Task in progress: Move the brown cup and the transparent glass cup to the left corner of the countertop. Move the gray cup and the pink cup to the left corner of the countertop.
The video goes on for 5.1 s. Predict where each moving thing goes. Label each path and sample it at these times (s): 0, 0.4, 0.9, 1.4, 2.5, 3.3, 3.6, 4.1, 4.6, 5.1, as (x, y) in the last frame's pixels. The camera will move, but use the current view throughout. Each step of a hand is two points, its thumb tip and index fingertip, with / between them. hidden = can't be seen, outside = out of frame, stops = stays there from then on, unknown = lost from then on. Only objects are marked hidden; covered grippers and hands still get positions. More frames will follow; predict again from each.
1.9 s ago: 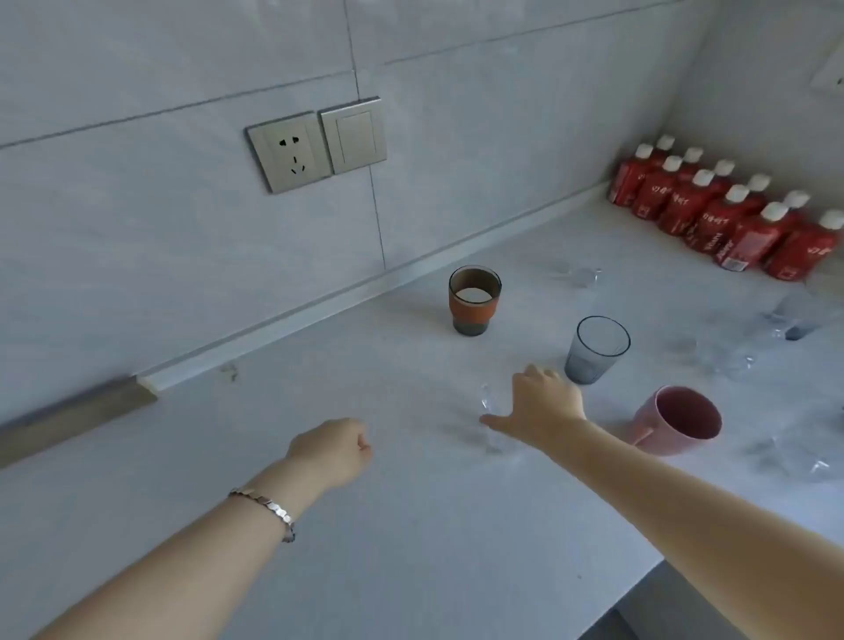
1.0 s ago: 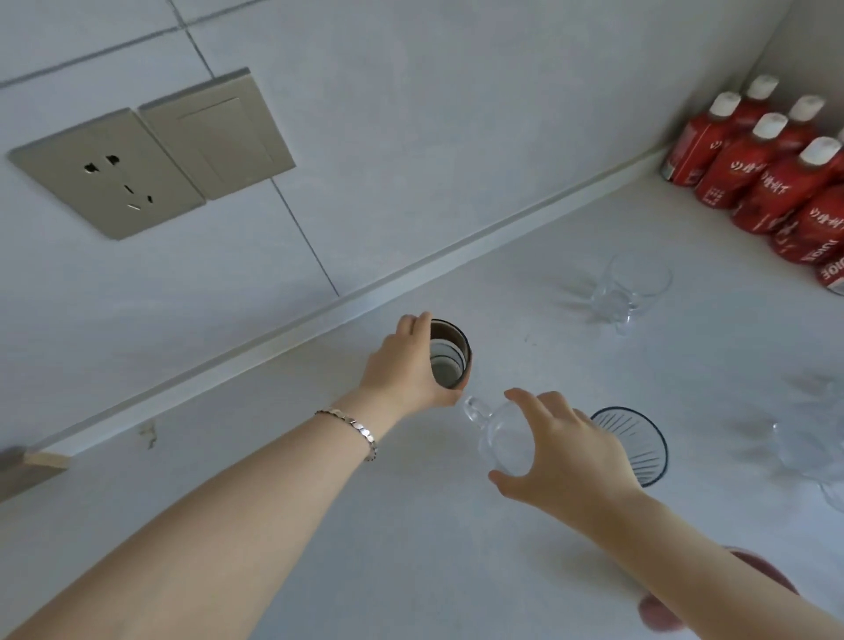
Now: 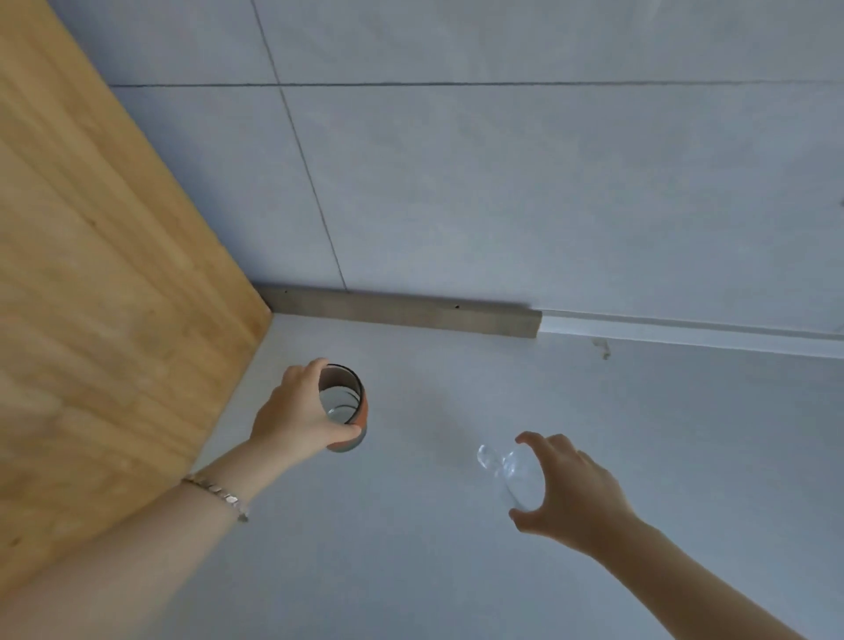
brown cup with orange band: (342, 406) (269, 340) (281, 311) (281, 313) hidden hidden hidden hidden (271, 314) (271, 314)
clear glass cup with handle: (520, 475) (395, 406) (340, 339) (333, 329) hidden hidden hidden hidden (317, 322) (317, 322)
gray ribbed glass cup: outside outside outside outside outside outside outside outside (490, 430) (374, 317)
pink mug: outside outside outside outside outside outside outside outside (653, 483) (474, 384)
left hand: (365, 433)/(335, 369) (282, 354)/(255, 313) (289, 320)/(270, 279) (293, 321)/(272, 282) (683, 517)/(674, 515) outside outside outside (498, 464)/(482, 387) (380, 340)/(373, 289)
right hand: (504, 509)/(509, 430) (372, 429)/(360, 372) (337, 336)/(301, 310) (302, 334)/(334, 291) (837, 617)/(814, 587) outside outside outside (626, 510)/(643, 427) (452, 410)/(480, 350)

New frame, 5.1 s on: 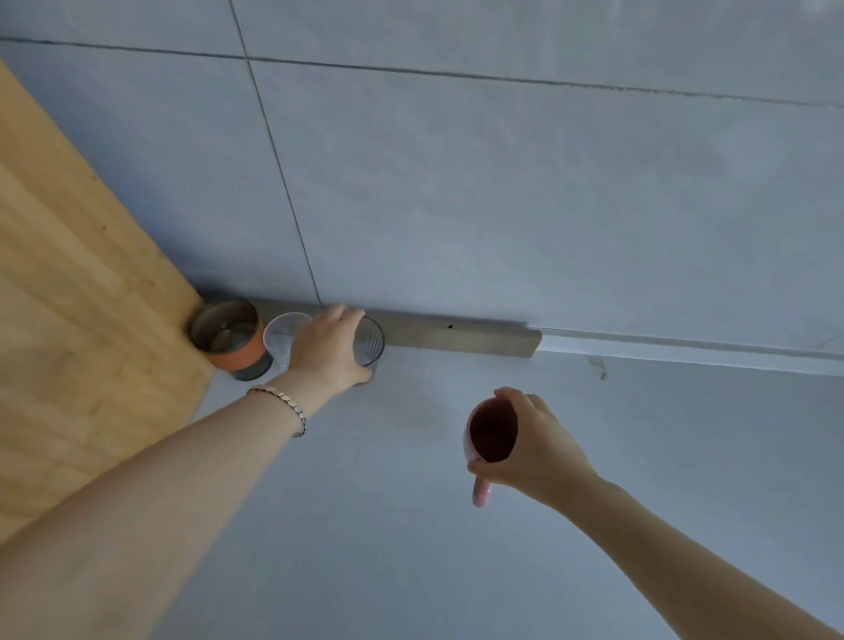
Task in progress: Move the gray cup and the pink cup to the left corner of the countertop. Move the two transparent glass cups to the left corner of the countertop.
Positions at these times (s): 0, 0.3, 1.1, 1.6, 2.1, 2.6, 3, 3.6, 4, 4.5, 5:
gray ribbed glass cup: (364, 347) (354, 346) (344, 343) stops
pink mug: (492, 434) (425, 367) (406, 347) stops
clear glass cup with handle: outside outside outside outside outside outside outside outside (795, 572) (480, 386) (453, 350)
clear glass cup with handle: outside outside outside outside outside outside outside outside (620, 557) (319, 522) (341, 516)
left hand: (371, 373)/(359, 310) (362, 359)/(349, 304) (398, 421)/(398, 413) (782, 587)/(790, 597) outside outside outside outside (655, 603)/(610, 500) (342, 546)/(314, 464) (366, 527)/(329, 456)
right hand: (466, 464)/(490, 388) (406, 393)/(426, 334) (508, 475)/(514, 460) outside outside outside outside outside (798, 617)/(798, 514) (461, 408)/(492, 357) (438, 367)/(468, 328)

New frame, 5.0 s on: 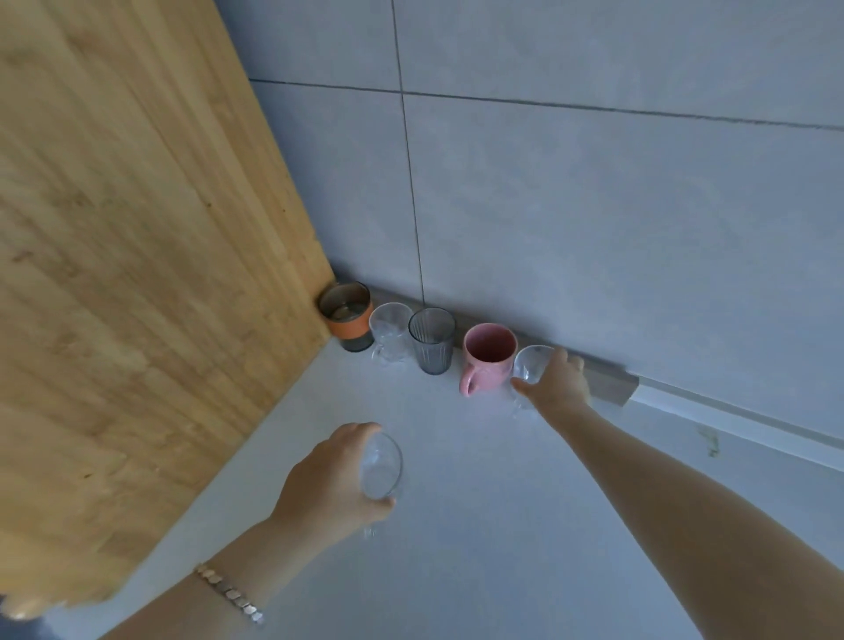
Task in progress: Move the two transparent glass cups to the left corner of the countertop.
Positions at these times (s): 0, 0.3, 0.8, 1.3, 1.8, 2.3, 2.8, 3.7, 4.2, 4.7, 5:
clear glass cup with handle: (378, 470) (365, 469) (320, 370) (324, 362) (309, 356) stops
left hand: (398, 491)/(386, 421) (376, 498)/(371, 429) (312, 392)/(324, 344) (313, 370)/(325, 326) (461, 503)/(469, 501) outside unknown
right hand: (512, 384)/(554, 354) (528, 426)/(560, 405) (452, 502)/(465, 489) (434, 520)/(451, 507) outside unknown

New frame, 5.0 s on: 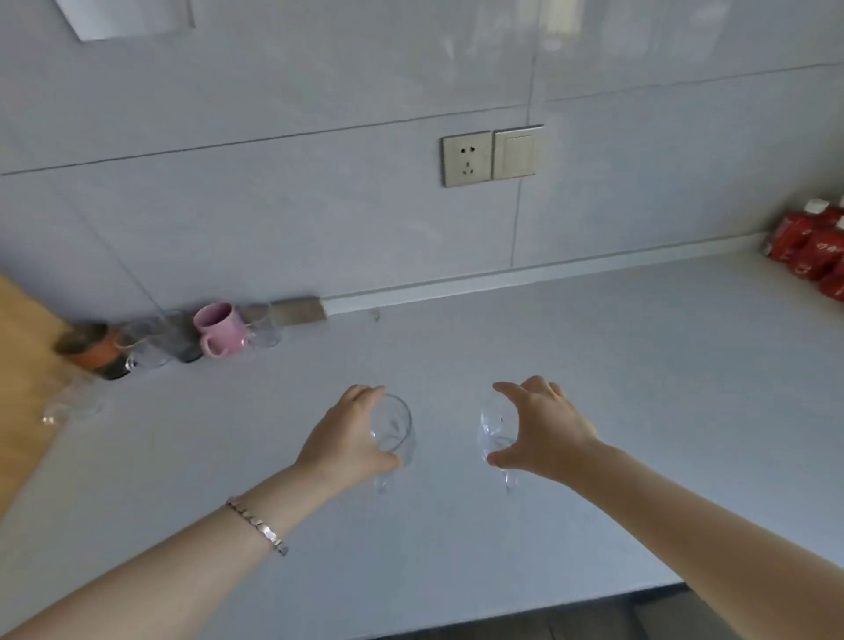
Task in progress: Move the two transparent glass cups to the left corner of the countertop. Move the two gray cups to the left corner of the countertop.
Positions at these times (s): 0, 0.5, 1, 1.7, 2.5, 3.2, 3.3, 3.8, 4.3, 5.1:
clear glass cup with handle: (392, 428) (150, 399) (118, 384) (122, 383) (108, 385) stops
clear glass cup with handle: (498, 428) (240, 397) (177, 401) (155, 377) stops
left hand: (408, 462)/(386, 385) (133, 414)/(135, 367) (106, 394)/(110, 357) (116, 390)/(118, 353) (248, 362)/(258, 357) (817, 464)/(802, 455) outside outside outside outside
right hand: (485, 454)/(489, 375) (211, 418)/(235, 358) (147, 413)/(171, 368) (127, 391)/(157, 349) (311, 385)/(327, 383) outside outside outside outside outside

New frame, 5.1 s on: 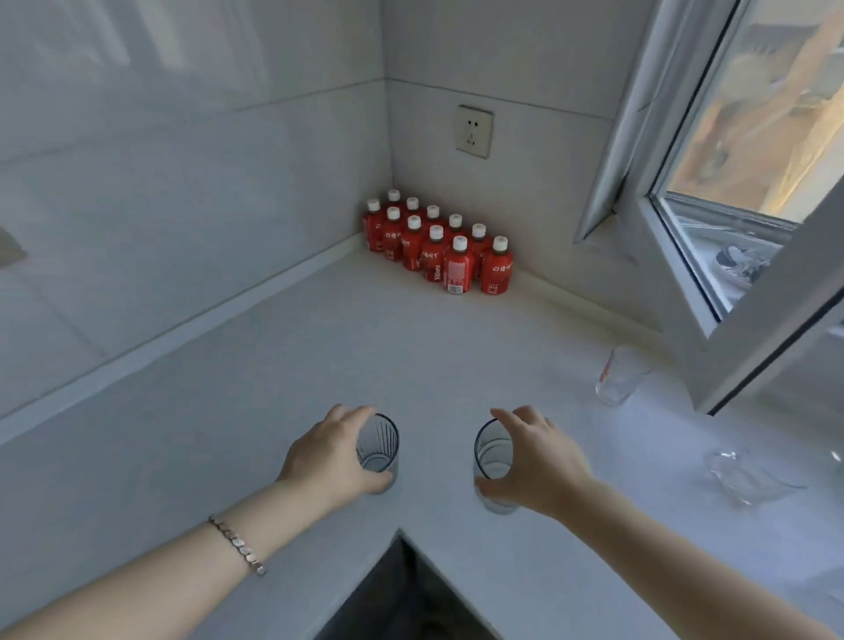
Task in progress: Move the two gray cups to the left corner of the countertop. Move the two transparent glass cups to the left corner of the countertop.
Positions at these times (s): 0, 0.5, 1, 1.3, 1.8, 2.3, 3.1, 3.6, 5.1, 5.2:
gray ribbed glass cup: (377, 450) outside outside outside outside outside outside stops
large gray glass tumbler: (497, 463) outside outside outside outside outside outside stops
left hand: (398, 472)/(380, 404) outside outside outside outside outside outside outside (785, 494)/(786, 418) (784, 495)/(772, 429)
right hand: (469, 474)/(487, 397) outside outside outside outside outside outside outside/(181, 617) outside outside

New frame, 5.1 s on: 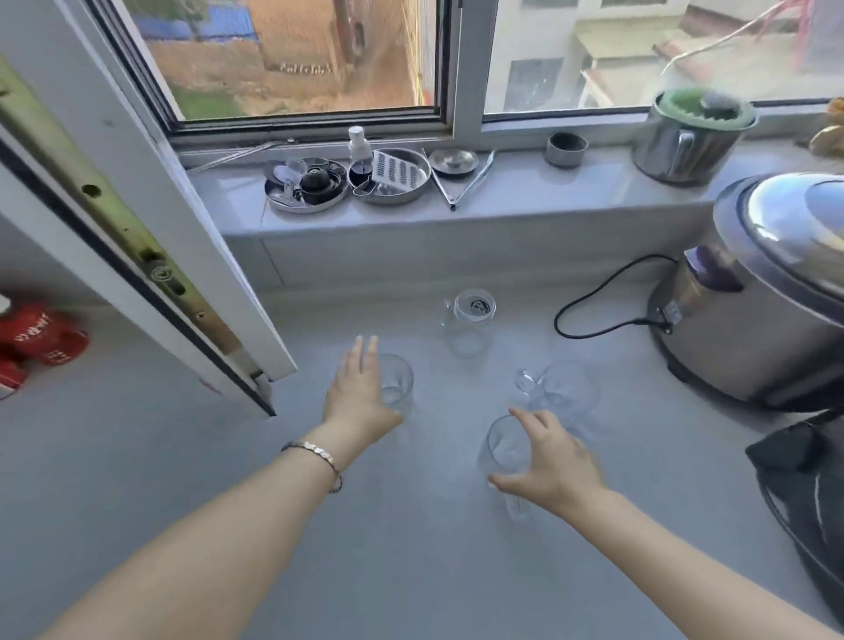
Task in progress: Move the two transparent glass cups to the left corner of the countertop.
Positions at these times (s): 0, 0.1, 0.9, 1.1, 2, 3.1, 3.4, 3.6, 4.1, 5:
clear glass cup: (390, 384) (392, 382) outside outside hidden hidden hidden hidden hidden hidden
clear glass cup with handle: (508, 451) (517, 442) outside outside hidden hidden hidden hidden hidden hidden
left hand: (396, 410)/(371, 336) (399, 409)/(375, 346) outside outside unknown
right hand: (487, 472)/(506, 400) (495, 463)/(510, 391) outside/(235, 558) outside unknown

